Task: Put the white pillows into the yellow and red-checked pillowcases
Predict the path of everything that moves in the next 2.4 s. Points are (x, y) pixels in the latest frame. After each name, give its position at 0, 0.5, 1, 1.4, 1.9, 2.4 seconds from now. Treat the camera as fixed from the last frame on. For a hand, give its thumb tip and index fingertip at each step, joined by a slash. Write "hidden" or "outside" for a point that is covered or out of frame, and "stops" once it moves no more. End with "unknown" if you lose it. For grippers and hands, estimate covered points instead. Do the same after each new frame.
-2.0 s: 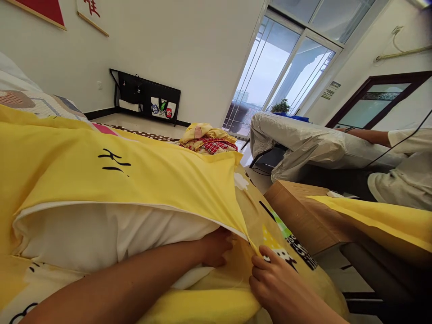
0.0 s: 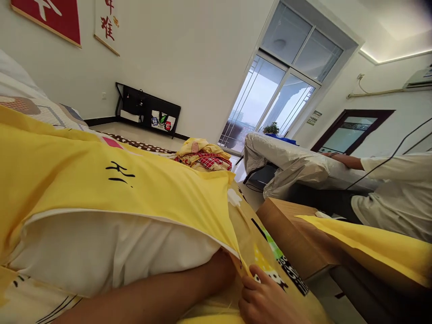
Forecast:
right hand: (236, 299)/(247, 310) (232, 297)/(245, 308) (232, 292)/(247, 306) (235, 286)/(251, 300) (236, 285)/(250, 300) (234, 290)/(253, 305)

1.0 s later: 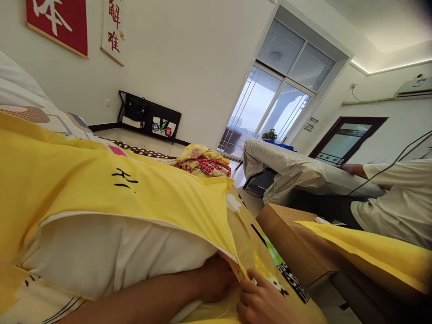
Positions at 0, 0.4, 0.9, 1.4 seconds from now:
left hand: (234, 287)/(246, 279) (223, 271)/(234, 273) (228, 278)/(231, 273) (230, 274)/(236, 268)

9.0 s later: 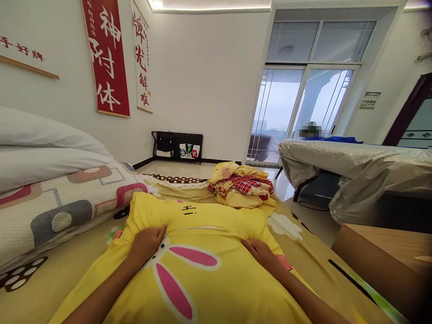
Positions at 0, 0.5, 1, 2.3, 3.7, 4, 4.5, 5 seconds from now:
yellow bunny pillowcase: (199, 265) (199, 267) (199, 271) (187, 250) (190, 249) (196, 252) (200, 257) (199, 263)
white pillow: (201, 229) (201, 232) (201, 235) (190, 231) (196, 231) (200, 234) (201, 229) (203, 237)
left hand: (167, 227)/(161, 244) (193, 214)/(196, 206) (190, 235)/(190, 223) (139, 231)/(139, 235) (130, 235)/(137, 230) (128, 236)/(136, 232) (146, 227)/(133, 239) (139, 220)/(123, 235)
right hand: (243, 241)/(246, 258) (218, 219)/(215, 208) (215, 240)/(212, 225) (247, 243)/(244, 230) (270, 241)/(276, 247) (275, 249)/(277, 252) (267, 245)/(268, 252) (283, 257)/(277, 263)

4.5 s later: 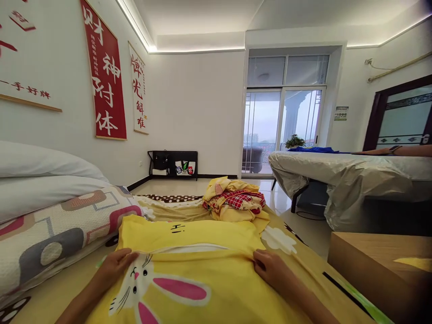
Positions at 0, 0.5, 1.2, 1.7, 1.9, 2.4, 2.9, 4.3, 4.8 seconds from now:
yellow bunny pillowcase: (192, 279) (190, 285) (194, 285) (206, 286) (209, 287) (202, 286) (199, 285) (197, 280) (194, 273)
white pillow: (194, 248) (196, 257) (200, 271) (205, 266) (213, 257) (186, 259) stops
left hand: (138, 251)/(125, 266) (131, 244)/(115, 262) (191, 288)/(198, 260) (192, 274)/(186, 280) (215, 264)/(205, 267) (254, 281)/(248, 267) (266, 297)/(265, 294) unknown
right hand: (258, 260)/(260, 268) (272, 272)/(268, 279) (214, 291)/(207, 257) (240, 278)/(232, 278) (261, 259)/(255, 259) (275, 272)/(267, 264) (279, 275)/(274, 276) (276, 275)/(286, 285) (279, 275)/(271, 268)

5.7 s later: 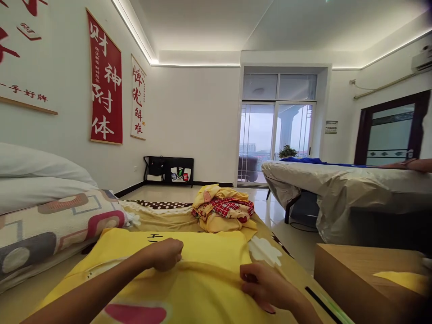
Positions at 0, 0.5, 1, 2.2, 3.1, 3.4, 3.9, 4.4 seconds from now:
yellow bunny pillowcase: (172, 286) (158, 284) (153, 279) (151, 292) (154, 286) (162, 287) (155, 281) (152, 276)
left hand: (175, 258)/(176, 262) (148, 255)/(149, 260) (113, 265)/(109, 283) (155, 276)/(150, 285) (153, 266)/(148, 281) (151, 261)/(149, 270) (127, 257)/(123, 273) (92, 257)/(85, 276)
right hand: (248, 290)/(252, 289) (185, 274)/(180, 262) (154, 280)/(158, 287) (155, 287)/(155, 290) (156, 278)/(158, 275) (157, 274)/(157, 274) (165, 270)/(164, 273) (166, 272)/(165, 276)

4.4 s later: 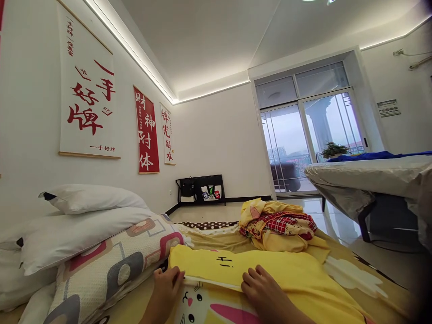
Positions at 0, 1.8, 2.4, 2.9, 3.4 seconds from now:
yellow bunny pillowcase: (236, 293) (241, 301) (243, 307) (237, 299) (242, 218)
right hand: (246, 291)/(246, 294) (321, 279)/(332, 293) (255, 277)/(250, 267) unknown

